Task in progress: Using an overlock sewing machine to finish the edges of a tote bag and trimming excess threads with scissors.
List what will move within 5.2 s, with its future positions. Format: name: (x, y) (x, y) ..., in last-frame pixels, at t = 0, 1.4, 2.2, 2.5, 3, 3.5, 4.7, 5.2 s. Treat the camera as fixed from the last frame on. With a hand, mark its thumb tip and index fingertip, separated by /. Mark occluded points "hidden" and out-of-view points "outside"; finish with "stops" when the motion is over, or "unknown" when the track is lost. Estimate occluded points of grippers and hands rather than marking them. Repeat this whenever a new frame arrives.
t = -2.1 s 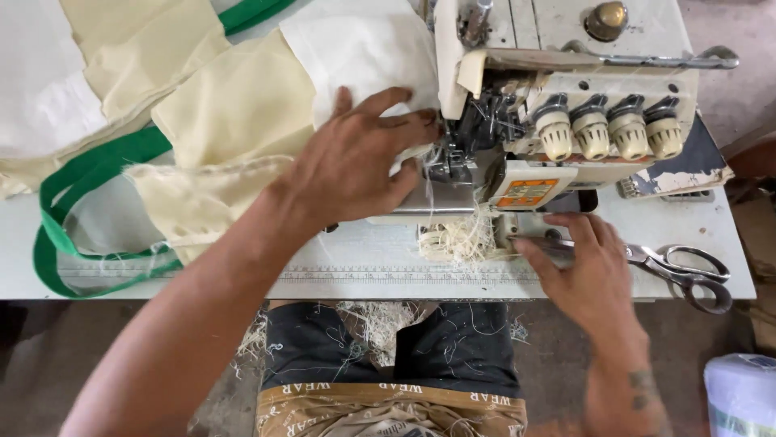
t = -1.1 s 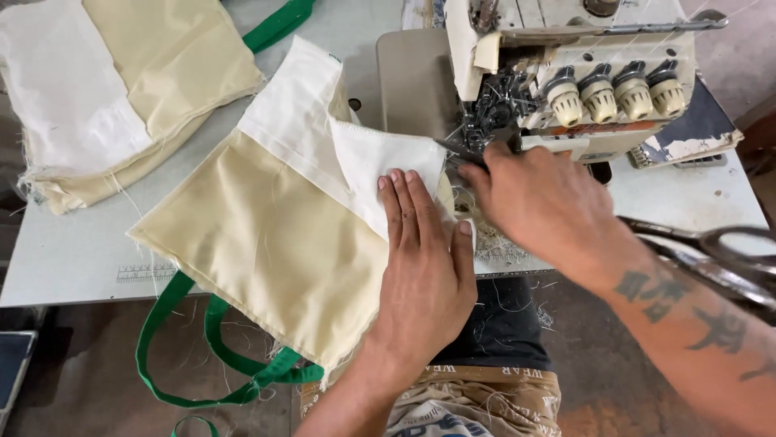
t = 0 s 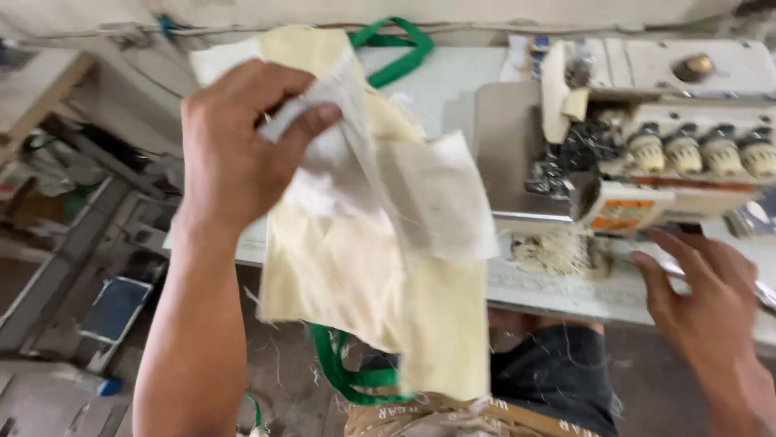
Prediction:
cream and white tote bag with green handles: (370, 231) (392, 213) (406, 217) (403, 228) (411, 208) (445, 204) (475, 140) (411, 172)
left hand: (340, 108)/(314, 97) (549, 182)/(533, 177) (532, 201)/(544, 177) (535, 200)/(541, 175) (539, 167)/(541, 139) (532, 118)/(535, 95) unknown
right hand: (644, 261)/(654, 239) (527, 240)/(559, 210) (540, 251)/(566, 284) (530, 286)/(551, 316) (544, 254)/(572, 292) (543, 239)/(567, 275) (554, 205)/(534, 239) (628, 249)/(645, 250)

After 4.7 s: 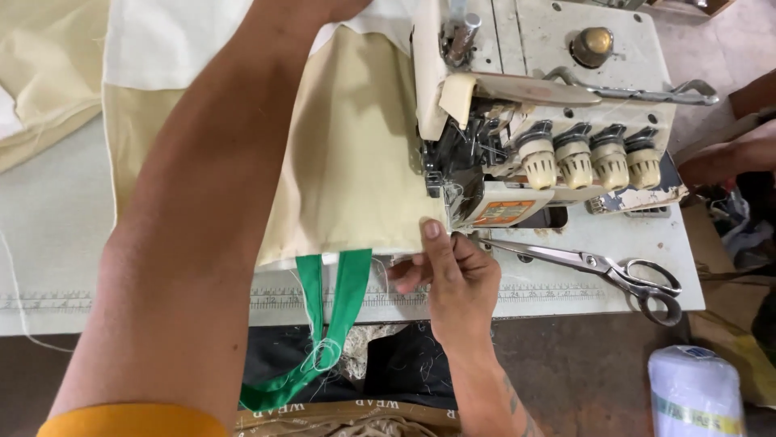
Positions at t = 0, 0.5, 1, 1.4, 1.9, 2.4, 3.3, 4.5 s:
cream and white tote bag with green handles: (327, 134) (255, 168) (189, 198) (201, 302) (190, 338) (186, 379) (214, 213) (223, 220)
large metal scissors: (597, 263) (597, 263) (555, 263) (606, 337) (500, 320) (142, 350) (553, 272) (553, 272)
right hand: (433, 223)/(414, 265) (509, 255)/(523, 251) (544, 270)/(567, 277) (412, 225)/(458, 223) (465, 309)/(485, 298) (170, 333)/(284, 309) (529, 299)/(532, 304) (219, 372)/(208, 365)

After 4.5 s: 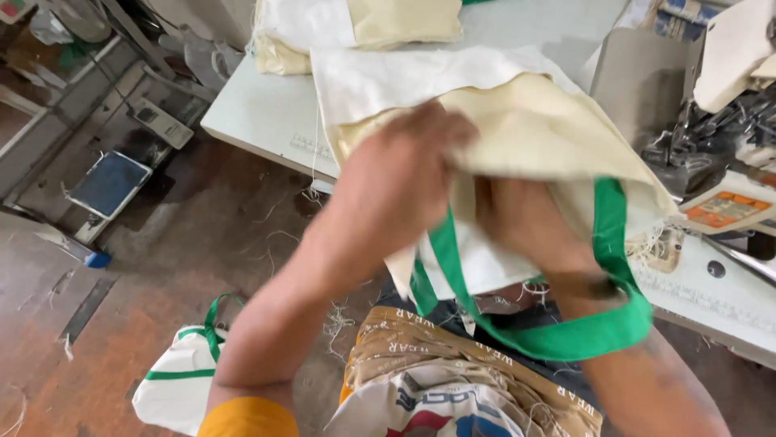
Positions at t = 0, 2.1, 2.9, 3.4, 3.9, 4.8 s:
cream and white tote bag with green handles: (497, 134) (392, 372) (320, 265) (257, 261) (162, 385) (162, 385)
cream and white tote bag with green handles: (352, 24) (352, 24) (352, 24) (352, 24) (352, 24) (362, 94)
right hand: (486, 221)/(473, 217) (283, 135)/(299, 71) (329, 259)/(331, 227) (330, 259)/(335, 253) (402, 238)/(405, 238) (460, 126)/(472, 156)

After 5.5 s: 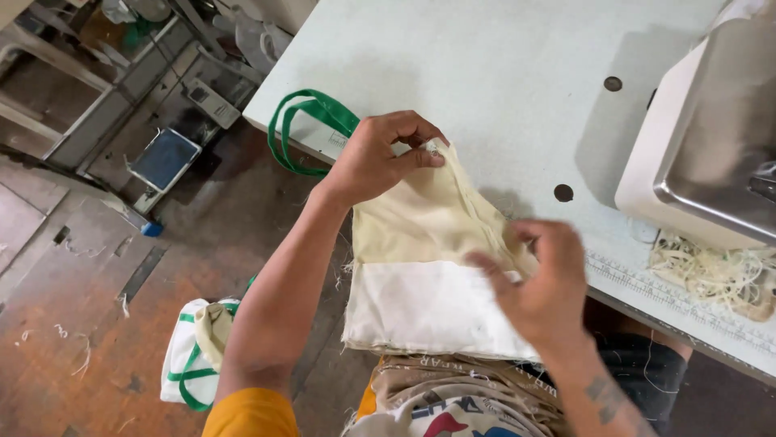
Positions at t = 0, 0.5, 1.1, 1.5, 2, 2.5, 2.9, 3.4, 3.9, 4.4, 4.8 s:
cream and white tote bag with green handles: (430, 255) (171, 385) (696, 202) outside outside outside outside outside outside outside outside
left hand: (442, 161)/(444, 142) (216, 139)/(215, 129) (765, 173)/(750, 153) outside (753, 210)/outside outside outside outside/(770, 87) (768, 53)/outside outside (738, 251)/outside
right hand: (483, 240)/(525, 222) (382, 271)/(395, 256) (698, 246)/(747, 238) (731, 275)/outside (709, 292)/(730, 343) (701, 297)/(704, 332) (728, 279)/(718, 304) (727, 279)/(718, 304) (723, 283)/(727, 318) (757, 255)/(758, 298) (767, 264)/(745, 284)

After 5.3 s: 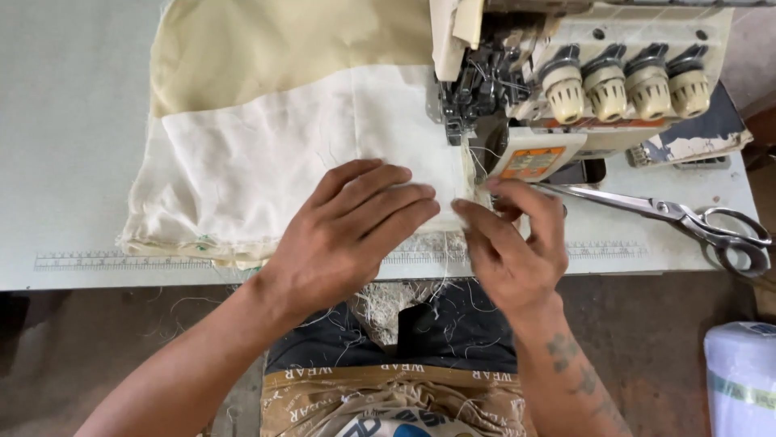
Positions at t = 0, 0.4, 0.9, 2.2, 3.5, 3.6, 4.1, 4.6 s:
cream and white tote bag with green handles: (291, 115) (292, 95) (260, 74) hidden (246, 252) (274, 239) (292, 220) (301, 219)
left hand: (411, 214)/(435, 209) (381, 183)/(435, 184) (382, 147)/(420, 118) unknown
right hand: (465, 215)/(466, 204) (462, 189)/(463, 170) (553, 228)/(585, 194) (536, 240)/(536, 216) (387, 217)/(394, 244) (410, 230)/(428, 242) (422, 252)/(456, 167) (435, 226)/(474, 154)

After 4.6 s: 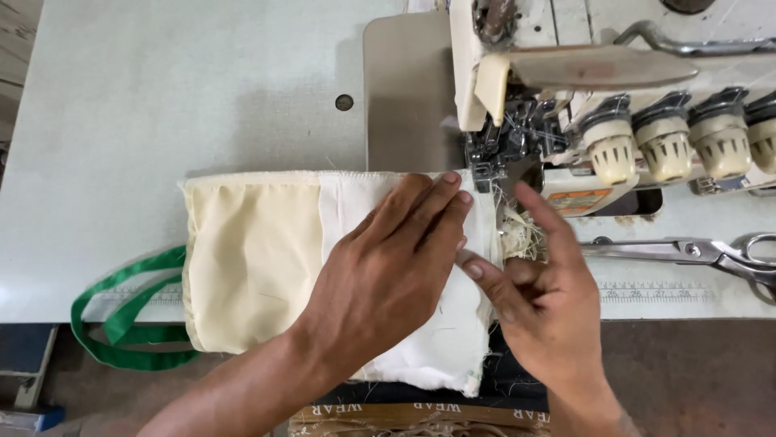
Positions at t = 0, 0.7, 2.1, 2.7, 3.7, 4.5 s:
cream and white tote bag with green handles: (327, 267) (327, 267) (323, 204) (319, 214) (297, 131) (245, 315)
large metal scissors: (697, 250) (697, 250) (697, 250) (697, 250) (697, 250) (732, 321)
left hand: (455, 236)/(461, 200) (463, 205)/(462, 160) outside/(427, 14) (462, 307)/(467, 299) (425, 220)/(472, 180) (449, 334)/(395, 258)
right hand: (467, 271)/(511, 192) (471, 282)/(507, 324) (478, 257)/(478, 283) (479, 296)/(475, 321) (564, 242)/(561, 246) (502, 242)/(552, 237)

